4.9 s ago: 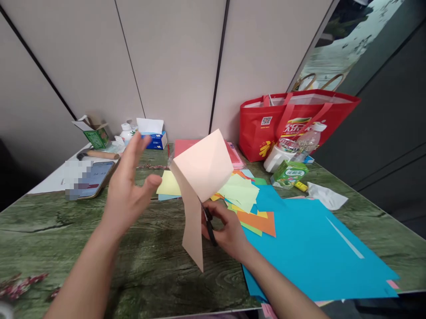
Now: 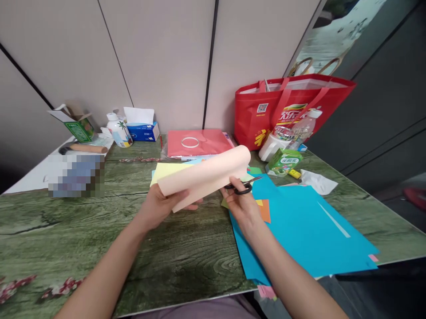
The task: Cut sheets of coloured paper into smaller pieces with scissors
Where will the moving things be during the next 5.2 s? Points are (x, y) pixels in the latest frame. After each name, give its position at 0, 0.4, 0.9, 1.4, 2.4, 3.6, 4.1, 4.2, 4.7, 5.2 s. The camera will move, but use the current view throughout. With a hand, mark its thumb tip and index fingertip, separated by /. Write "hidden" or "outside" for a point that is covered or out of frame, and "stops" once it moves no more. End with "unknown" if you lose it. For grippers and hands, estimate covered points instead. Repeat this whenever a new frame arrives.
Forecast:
peach paper sheet: (203, 176) (179, 157) (191, 172) (189, 176) (183, 173) (182, 171) (186, 169) stops
black-handled scissors: (242, 185) (209, 198) (207, 207) stops
left hand: (192, 193)/(192, 178) (158, 174)/(157, 157) (171, 183)/(173, 171) (172, 184)/(174, 172) stops
right hand: (231, 177)/(236, 178) (202, 206)/(198, 194) (195, 221)/(194, 201) (194, 220)/(194, 201) (194, 219)/(194, 203) (195, 219)/(195, 202) (195, 218)/(196, 202) (195, 218)/(196, 202) (195, 218)/(196, 204) (194, 218)/(196, 206)

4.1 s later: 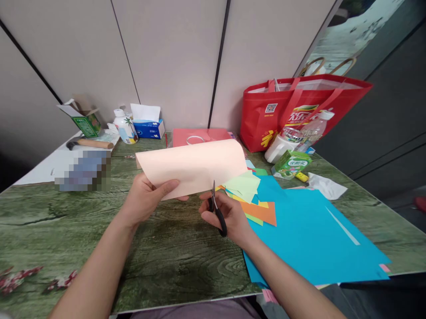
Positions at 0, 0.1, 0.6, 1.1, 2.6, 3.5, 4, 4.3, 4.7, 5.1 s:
peach paper sheet: (193, 167) (193, 166) (193, 164) (193, 164) (197, 172) (199, 175) (195, 179) (186, 174) stops
left hand: (179, 183)/(181, 172) (179, 183)/(181, 172) (180, 183)/(180, 172) (179, 184)/(180, 172) (180, 190)/(181, 172) (178, 192)/(179, 172) (174, 178)/(177, 166) (176, 185)/(176, 169) stops
right hand: (201, 216)/(202, 200) (201, 216)/(202, 201) (201, 217)/(202, 202) (200, 217)/(202, 205) (199, 216)/(203, 206) (200, 213)/(203, 207) (199, 213)/(202, 210) (198, 217)/(207, 215) stops

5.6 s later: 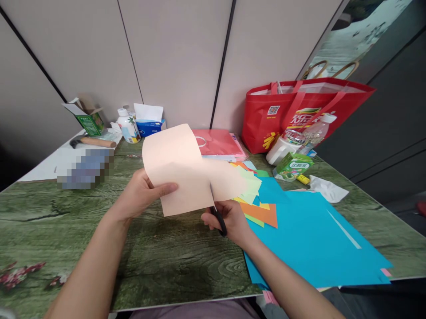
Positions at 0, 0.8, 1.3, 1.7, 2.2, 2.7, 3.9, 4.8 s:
right hand: (200, 216)/(208, 220) (202, 219)/(206, 210) (202, 218)/(206, 209) (201, 217)/(209, 216) (201, 217)/(207, 219) (202, 222)/(202, 205) (208, 215)/(214, 194) (209, 216)/(212, 201)

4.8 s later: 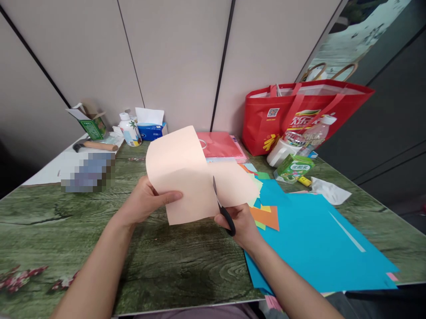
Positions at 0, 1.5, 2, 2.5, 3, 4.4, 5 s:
right hand: (210, 219)/(213, 203) (210, 219)/(216, 209) (209, 220)/(214, 210) (210, 220)/(217, 214) (212, 218)/(216, 200) stops

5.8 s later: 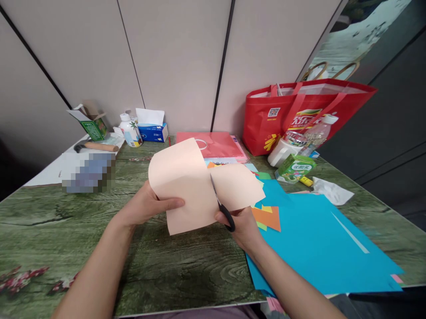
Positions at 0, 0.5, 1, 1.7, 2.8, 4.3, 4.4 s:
peach paper sheet: (188, 187) (188, 187) (187, 187) (187, 186) (177, 184) (176, 163) (177, 167)
black-handled scissors: (220, 204) (220, 204) (220, 204) (219, 203) (222, 195) (199, 204) (197, 201)
peach paper strip: hidden hidden hidden hidden (211, 184) (241, 178) (241, 178)
left hand: (183, 202)/(184, 175) (183, 202)/(183, 169) (182, 201)/(182, 170) (182, 201)/(182, 169) (164, 172)/(171, 167) (186, 170)/(182, 165) (186, 172)/(186, 171)
right hand: (213, 214)/(217, 199) (214, 215)/(217, 202) (214, 216)/(218, 205) (213, 215)/(218, 214) (211, 206)/(214, 190) (188, 211)/(191, 199) (188, 205)/(189, 197)

